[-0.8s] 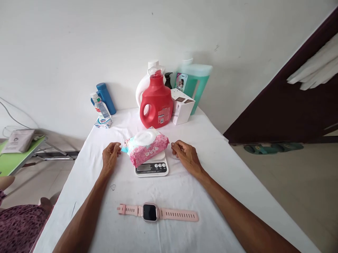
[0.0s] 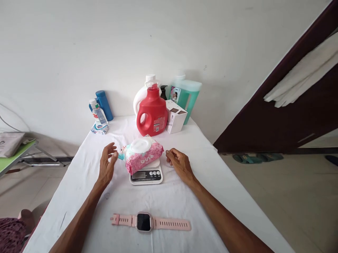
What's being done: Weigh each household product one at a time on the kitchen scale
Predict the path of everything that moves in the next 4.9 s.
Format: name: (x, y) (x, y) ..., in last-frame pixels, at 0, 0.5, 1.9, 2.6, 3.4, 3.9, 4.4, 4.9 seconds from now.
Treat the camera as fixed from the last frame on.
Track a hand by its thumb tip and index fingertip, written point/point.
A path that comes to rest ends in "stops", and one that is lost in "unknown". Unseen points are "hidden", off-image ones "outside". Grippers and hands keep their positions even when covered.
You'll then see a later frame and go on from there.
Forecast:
pink wet wipes pack: (143, 154) (143, 151) (185, 134) stops
white and blue soap box: (100, 129) (100, 129) (100, 129) (102, 127) (140, 154) stops
left hand: (118, 151)/(117, 144) (142, 156)/(131, 143) (177, 135)/(164, 119) (109, 129)/(95, 125) (145, 162)/(137, 144) (110, 144)/(116, 145) (113, 144)/(119, 148) (115, 144)/(120, 149)
right hand: (166, 150)/(169, 160) (170, 147)/(171, 157) (169, 153)/(171, 161) (168, 151)/(175, 160) (170, 152)/(175, 160) (168, 153)/(174, 161) (168, 154)/(172, 162) (160, 156)/(166, 158)

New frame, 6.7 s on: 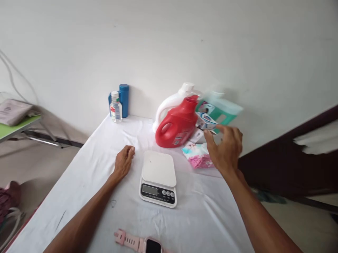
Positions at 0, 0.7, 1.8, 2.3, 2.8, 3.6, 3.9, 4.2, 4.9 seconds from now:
clear bottle with white cap: (116, 108) (115, 105) (158, 145) (168, 148) (168, 148) (168, 148) (168, 148) (166, 145) (188, 147)
left hand: (132, 147)/(132, 152) (122, 114)/(111, 108) (168, 160)/(157, 146) (165, 155)/(157, 143) (134, 146)/(135, 150) (138, 147)/(137, 152) stops
right hand: (199, 131)/(207, 131) (182, 166)/(183, 180) (185, 167)/(184, 178) (185, 167)/(184, 178) (185, 166)/(184, 178) (187, 167)/(187, 175) (158, 167)/(183, 145) (153, 143)/(169, 133) (180, 142)/(192, 138)

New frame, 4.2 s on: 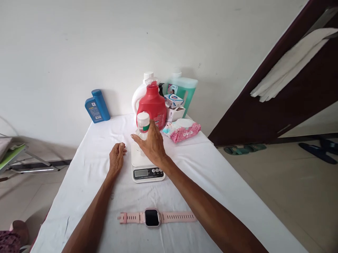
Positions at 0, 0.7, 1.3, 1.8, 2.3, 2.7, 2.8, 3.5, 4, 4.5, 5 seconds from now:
clear bottle with white cap: (144, 131) (165, 127) (165, 121) stops
blue motor oil bottle: (97, 108) (97, 108) (97, 108) (97, 108) (100, 112) (103, 115) (104, 123) (147, 134) stops
left hand: (122, 142)/(125, 147) (123, 143)/(126, 148) (123, 144)/(126, 149) (106, 119)/(99, 117) unknown
right hand: (132, 134)/(142, 121) (156, 126)/(165, 119) (155, 133)/(167, 120) (171, 152)/(173, 155) (170, 152)/(172, 156) (170, 151)/(172, 156) (171, 151)/(172, 156) (173, 153)/(173, 157) (172, 155)/(172, 157) stops

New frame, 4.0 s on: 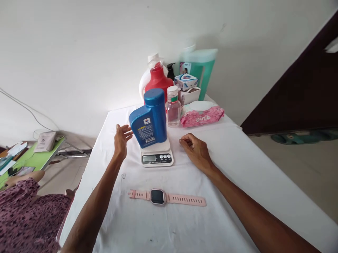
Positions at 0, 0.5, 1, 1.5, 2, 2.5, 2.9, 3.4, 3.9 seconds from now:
blue motor oil bottle: (150, 121) (150, 121) (150, 121) (150, 121) (152, 121) (205, 123) (205, 117) (204, 118) (213, 116)
left hand: (117, 125)/(130, 128) (127, 136)/(133, 139) (134, 138)/(135, 140) (133, 136)/(131, 130) (152, 121)/(143, 116) (211, 122)/(193, 114) (209, 118)/(192, 112) (144, 108)/(141, 109) (149, 83)/(145, 91)
right hand: (181, 141)/(181, 144) (179, 143)/(180, 145) (179, 143)/(180, 145) (180, 141)/(180, 144) (196, 129)/(191, 139) (240, 122)/(227, 125) (210, 124)/(213, 121) (216, 123)/(210, 128) (217, 122)/(214, 129)

